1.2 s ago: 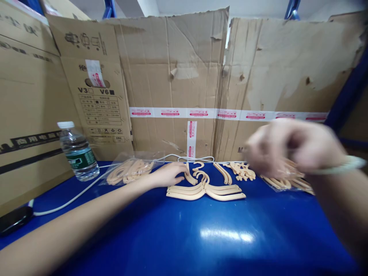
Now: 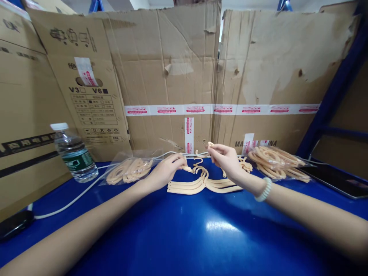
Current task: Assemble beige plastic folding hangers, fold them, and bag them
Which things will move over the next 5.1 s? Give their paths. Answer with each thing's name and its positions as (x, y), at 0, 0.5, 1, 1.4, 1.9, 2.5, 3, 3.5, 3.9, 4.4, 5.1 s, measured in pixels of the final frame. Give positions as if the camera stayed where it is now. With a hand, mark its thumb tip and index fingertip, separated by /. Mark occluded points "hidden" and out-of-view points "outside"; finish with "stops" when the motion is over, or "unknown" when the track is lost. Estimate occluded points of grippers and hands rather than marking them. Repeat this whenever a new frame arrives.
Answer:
beige plastic hanger arm: (185, 167) (192, 194) (185, 186) (183, 190) (185, 193) (187, 197) (187, 194) (187, 188) (182, 184) (180, 183) (179, 182)
beige plastic hanger hook: (211, 145) (214, 188) (216, 177) (218, 175) (212, 176) (214, 177) (217, 180) (208, 184) (195, 179) stops
beige plastic hanger arm: (220, 166) (220, 166) (220, 166) (220, 166) (220, 166) (220, 166) (220, 166) (220, 166) (219, 164) (220, 164) (211, 166)
left hand: (182, 166)/(188, 169) (197, 196)/(200, 195) (194, 191)/(189, 187) (192, 192)/(188, 191) (194, 195)/(191, 195) (196, 198)/(194, 199) (197, 199)/(193, 199) (201, 203)/(196, 191) (201, 199)/(191, 190) (199, 197)/(194, 195) (199, 199)/(193, 194)
right hand: (207, 147)/(205, 151) (216, 180)/(210, 182) (207, 192)/(219, 187) (210, 187)/(208, 188) (208, 189)/(209, 193) (208, 190)/(211, 194) (208, 191)/(214, 195) (201, 200)/(204, 202) (221, 171)/(218, 171) (219, 166)/(218, 166) (214, 180)/(217, 164)

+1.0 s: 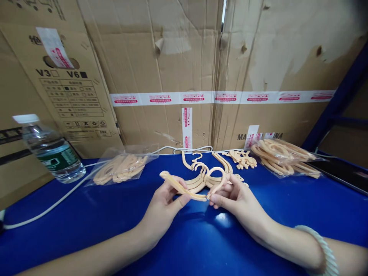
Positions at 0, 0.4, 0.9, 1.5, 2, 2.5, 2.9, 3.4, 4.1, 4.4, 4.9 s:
beige plastic hanger arm: (182, 189) (180, 193) (181, 197) (185, 201) (184, 198) (184, 190) (179, 186) (176, 185) (174, 184) (174, 184) (176, 189)
beige plastic hanger hook: (219, 176) (221, 174) (214, 176) (217, 177) (220, 180) (209, 185) (194, 178) (199, 179) (196, 180) (188, 185) (191, 188)
beige plastic hanger arm: (223, 162) (223, 162) (223, 162) (223, 162) (223, 162) (223, 162) (220, 160) (222, 160) (213, 163) (222, 178) (220, 182)
left hand: (192, 194)/(187, 189) (191, 195)/(186, 194) (193, 199)/(189, 199) (195, 203)/(192, 204) (196, 203)/(191, 204) (202, 208)/(195, 193) (201, 203)/(189, 192) (199, 201)/(193, 198) (199, 204)/(191, 197) (200, 204)/(192, 198) (200, 213)/(196, 205)
right hand: (209, 196)/(223, 188) (212, 190)/(210, 191) (210, 193)/(211, 196) (209, 194)/(213, 196) (210, 195)/(216, 197) (201, 207)/(205, 207) (223, 168)/(220, 168) (221, 162)/(220, 162) (217, 182)/(220, 161) (208, 200)/(207, 185) (207, 203)/(206, 188)

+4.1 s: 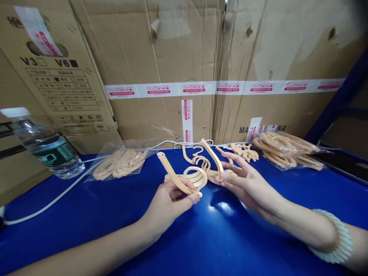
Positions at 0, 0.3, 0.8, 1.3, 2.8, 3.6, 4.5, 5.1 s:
beige plastic hanger arm: (175, 179) (175, 179) (178, 184) (181, 182) (186, 190) stops
beige plastic hanger hook: (197, 174) (189, 179) (193, 182) (196, 186) (208, 168) stops
beige plastic hanger arm: (215, 157) (225, 171) (223, 176) (225, 180) (226, 186) (226, 184) (226, 184) (231, 190)
left hand: (201, 198)/(193, 192) (202, 198)/(194, 192) (202, 207)/(198, 199) (205, 206)/(199, 199) (176, 187)/(171, 193) (179, 191)/(184, 180) (178, 190)/(184, 184) (175, 187)/(176, 189)
right hand: (220, 176)/(222, 155) (211, 194)/(209, 180) (210, 198)/(209, 182) (210, 202)/(212, 196) (241, 186)/(245, 182) (236, 185)/(227, 165) (236, 181)/(229, 170) (238, 190)/(238, 179)

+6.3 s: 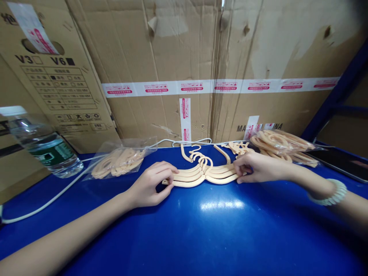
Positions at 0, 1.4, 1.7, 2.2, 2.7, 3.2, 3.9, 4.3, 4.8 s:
beige plastic hanger arm: (185, 185) (168, 183) stops
beige plastic hanger arm: (184, 155) (183, 158) (185, 155) (192, 185) (183, 187) (183, 189) (187, 197) (186, 197) (186, 194)
beige plastic hanger hook: (196, 147) (198, 144) (227, 132) (212, 174) (231, 170) (216, 167) (218, 170) (217, 170) (218, 176)
left hand: (172, 183)/(171, 186) (189, 159)/(187, 159) (183, 161)/(188, 167) (201, 195)/(189, 177) (196, 191)/(187, 191) (195, 191)/(191, 198) (196, 197)/(194, 211) (196, 198)/(194, 211) (202, 199)/(198, 201)
right hand: (237, 182)/(243, 178) (194, 144)/(196, 143) (221, 133)/(221, 140) (219, 178)/(213, 176) (215, 187)/(216, 184) (217, 183)/(213, 188) (214, 187)/(211, 192) (214, 186)/(210, 192) (214, 188)/(214, 193)

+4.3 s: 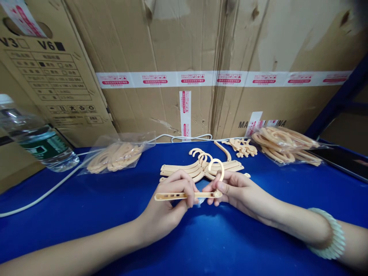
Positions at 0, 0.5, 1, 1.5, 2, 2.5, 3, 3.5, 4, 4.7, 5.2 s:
beige plastic hanger arm: (184, 195) (184, 192) (186, 179) (184, 177) (181, 176) (176, 174) (175, 179) (179, 181) (183, 177) (177, 164) (195, 193)
beige plastic hanger hook: (218, 168) (220, 175) (204, 172) (197, 171) (194, 170) (194, 171) (196, 172) (198, 172) (199, 173) (203, 147) (208, 168)
beige plastic hanger arm: (225, 150) (225, 150) (225, 150) (224, 149) (238, 135) (215, 157) (225, 166) (225, 174) (225, 175) (225, 172) (231, 192)
left hand: (194, 196)/(191, 210) (200, 197)/(196, 199) (211, 203)/(202, 198) (210, 200)/(199, 192) (208, 197)/(197, 191) (206, 194)/(195, 189) (204, 198)/(199, 193) (205, 205)/(204, 199) (205, 202)/(203, 195) (173, 161)/(169, 160) (189, 202)/(192, 201)
right hand: (213, 185)/(210, 190) (214, 186)/(213, 191) (212, 183)/(207, 183) (234, 154)/(225, 159) (242, 139)/(239, 138) (226, 168)/(222, 168) (214, 188)/(210, 181) (212, 195)/(208, 191) (209, 199)/(209, 194) (239, 174)/(242, 172) (249, 188)/(247, 185)

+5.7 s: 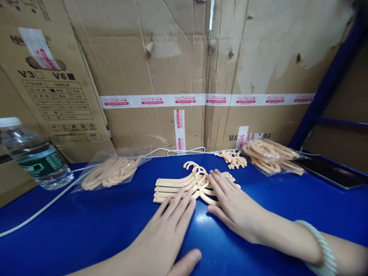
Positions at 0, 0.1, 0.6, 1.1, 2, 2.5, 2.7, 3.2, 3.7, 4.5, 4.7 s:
beige plastic hanger arm: (171, 200) (172, 197) (171, 174) (171, 174) (177, 173) stops
beige plastic hanger hook: (202, 178) (200, 176) (192, 158) stops
beige plastic hanger arm: (214, 202) (210, 198) (203, 175) (201, 174) (205, 174) stops
stack of beige folding hangers: (195, 184) (194, 181) (188, 164) stops
small beige plastic hanger clip: hidden hidden hidden hidden hidden hidden hidden hidden (233, 157) (232, 157) (236, 150)
left hand: (197, 254)/(198, 203) (193, 239)/(193, 193) (186, 197)/(184, 171) (181, 194)/(188, 182) (179, 190)/(184, 190) (178, 190)/(184, 189) (178, 189)/(184, 188) (176, 189)/(183, 187) (175, 188)/(182, 187) stops
right hand: (207, 206)/(206, 177) (206, 199)/(206, 174) (197, 175)/(198, 160) (204, 192)/(196, 180) (208, 190)/(203, 190) (208, 191)/(204, 195) (209, 193)/(204, 197) (233, 157)/(229, 159) (239, 162)/(231, 162) (233, 159)/(228, 161) (235, 150)/(232, 149)

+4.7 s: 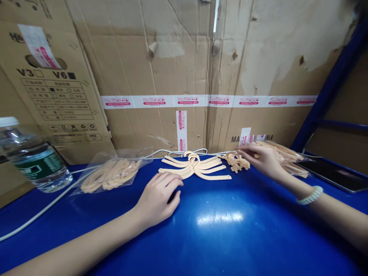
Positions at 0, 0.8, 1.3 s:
small beige plastic hanger clip: (240, 152) (228, 155) (235, 168)
left hand: (178, 190)/(184, 188) (175, 187)/(179, 180) (173, 184)/(177, 176)
right hand: (239, 151)/(236, 151) (229, 165)/(230, 162) (230, 168)/(231, 171)

